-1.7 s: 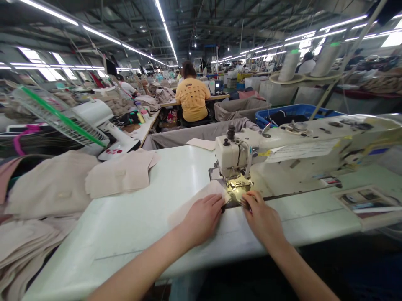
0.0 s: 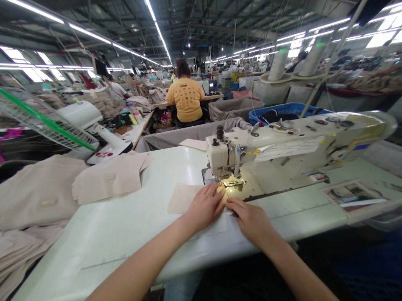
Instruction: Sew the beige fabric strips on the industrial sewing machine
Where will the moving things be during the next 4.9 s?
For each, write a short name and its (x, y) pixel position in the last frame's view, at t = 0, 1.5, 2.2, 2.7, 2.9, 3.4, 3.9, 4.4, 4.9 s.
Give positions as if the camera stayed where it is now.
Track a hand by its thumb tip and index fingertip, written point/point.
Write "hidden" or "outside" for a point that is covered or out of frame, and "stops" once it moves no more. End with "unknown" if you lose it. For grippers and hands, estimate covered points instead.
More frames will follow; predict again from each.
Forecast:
folded beige fabric strip: (193, 197) (192, 179) (192, 179) (202, 228) (232, 235) (222, 232) (222, 231) (224, 224) (221, 206)
small dark thread snips: (231, 213) (227, 200) (229, 204) (230, 204) (231, 213) (230, 216) (230, 215) (234, 225) (230, 203)
left hand: (224, 202)/(226, 193) (220, 191)/(221, 191) (217, 191)/(221, 185) (213, 197)/(218, 196) (215, 203)/(222, 198) (219, 204)/(225, 196) (218, 203)/(223, 195) (224, 228)/(232, 217) (219, 206)/(225, 200)
right hand: (241, 212)/(225, 208) (232, 197)/(222, 194) (236, 205)/(224, 197) (233, 206)/(225, 199) (229, 212)/(224, 206) (228, 215)/(224, 209) (228, 213)/(224, 209) (236, 225)/(227, 215) (232, 203)/(224, 199)

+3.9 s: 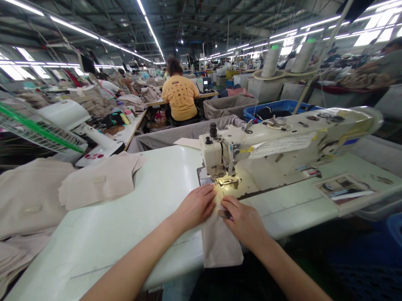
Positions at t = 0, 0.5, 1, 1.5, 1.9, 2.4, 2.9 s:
folded beige fabric strip: (218, 230) (220, 223) (216, 205) (217, 203) (215, 199) (215, 199) (205, 204)
small dark thread snips: (225, 214) (230, 224) (226, 201) (235, 203) stops
left hand: (214, 202)/(219, 194) (220, 228)/(228, 216) (214, 205)/(221, 199) (214, 207)/(220, 199) (212, 206)/(218, 197) (213, 207)/(218, 195) (207, 221)/(211, 202)
right hand: (223, 212)/(220, 208) (232, 224)/(223, 214) (227, 201)/(220, 198) (236, 203)/(229, 200) stops

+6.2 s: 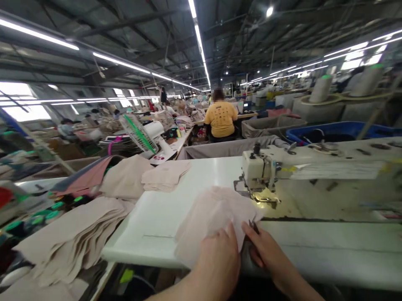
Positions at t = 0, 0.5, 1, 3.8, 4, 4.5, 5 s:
stack of beige fabric pieces: (215, 217) (317, 263) (320, 214) (331, 216) stops
beige fabric piece: hidden hidden hidden (315, 215) (287, 241) (247, 219) (244, 216)
small dark thread snips: (254, 227) (363, 246) (348, 190) (345, 262) (341, 274) (294, 257) (288, 231)
left hand: (231, 252)/(230, 225) (263, 296)/(276, 267) (305, 250)/(302, 216) (297, 235)/(307, 241) (257, 252)/(273, 249) (224, 221)/(229, 225) (221, 209)/(221, 221)
right hand: (239, 223)/(237, 241) (332, 246)/(324, 237) (345, 197)/(351, 196) (322, 246)/(314, 234) (310, 271)/(308, 247) (282, 255)/(274, 249) (270, 223)/(282, 229)

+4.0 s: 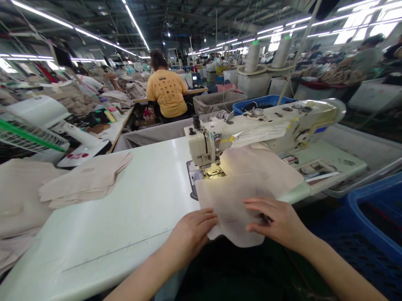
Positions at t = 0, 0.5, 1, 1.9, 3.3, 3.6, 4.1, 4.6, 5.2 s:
beige fabric piece: (231, 209) (199, 202) (195, 200) (195, 204) (196, 207) (196, 207) (196, 207) (193, 205) (192, 205)
small dark thread snips: (265, 219) (237, 218) (233, 198) (228, 201) (229, 202) (230, 202) (230, 202) (230, 197) (227, 196)
left hand: (209, 230)/(221, 220) (174, 214)/(181, 215) (170, 202)/(173, 214) (165, 212)/(164, 199) (165, 212)/(172, 209) (165, 212)/(173, 208) (165, 212)/(172, 209) (166, 206)/(171, 207) (168, 207)/(172, 207)
right hand: (247, 226)/(245, 208) (229, 221)/(223, 219) (219, 197)/(229, 198) (217, 200)/(219, 201) (217, 200)/(220, 201) (217, 201)/(220, 201) (217, 201)/(220, 201) (218, 194)/(219, 198) (218, 194)/(217, 198)

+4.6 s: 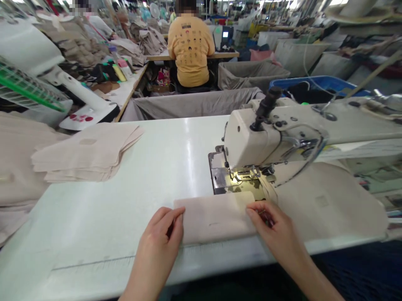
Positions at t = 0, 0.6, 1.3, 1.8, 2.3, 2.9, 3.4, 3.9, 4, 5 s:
beige fabric piece: (215, 218) (213, 217) (216, 210) (220, 183) (220, 181) (218, 167) (219, 165) (214, 154) (213, 154) (210, 150)
small dark thread snips: (267, 218) (263, 217) (253, 221) (239, 215) (239, 212) (238, 212) (235, 199) (238, 203) stops
left hand: (181, 215)/(186, 214) (183, 216)/(186, 212) (183, 204)/(189, 200) (224, 172)/(224, 159) (224, 169)/(225, 161) (223, 181)/(224, 180) (230, 196)/(234, 194) (223, 185)/(232, 178) (223, 185)/(232, 177) (224, 184)/(228, 172)
right hand: (250, 210)/(248, 212) (250, 209)/(246, 212) (252, 215)/(244, 213) (237, 213)/(234, 206) (237, 209)/(234, 205) (236, 208)/(234, 203) (236, 198)/(230, 189) (240, 205)/(233, 190) stops

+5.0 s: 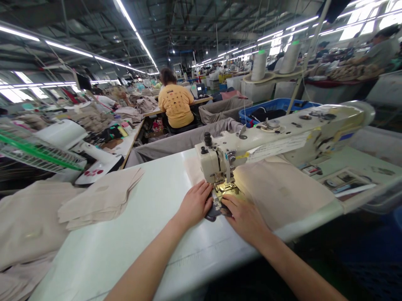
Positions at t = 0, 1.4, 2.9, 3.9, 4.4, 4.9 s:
beige fabric piece: (197, 173) (188, 220) (189, 192) (186, 198) (191, 230) (206, 215)
small dark thread snips: (225, 211) (228, 216) (227, 211) (230, 210) (236, 208) (237, 221)
left hand: (212, 198)/(214, 187) (218, 208)/(220, 199) (213, 198)/(218, 192) (213, 203)/(217, 195) (199, 206)/(204, 205) (184, 210)/(178, 212)
right hand: (227, 212)/(220, 203) (228, 215)/(222, 210) (225, 212)/(221, 203) (228, 208)/(224, 204) (238, 208)/(228, 202) (243, 224)/(226, 221)

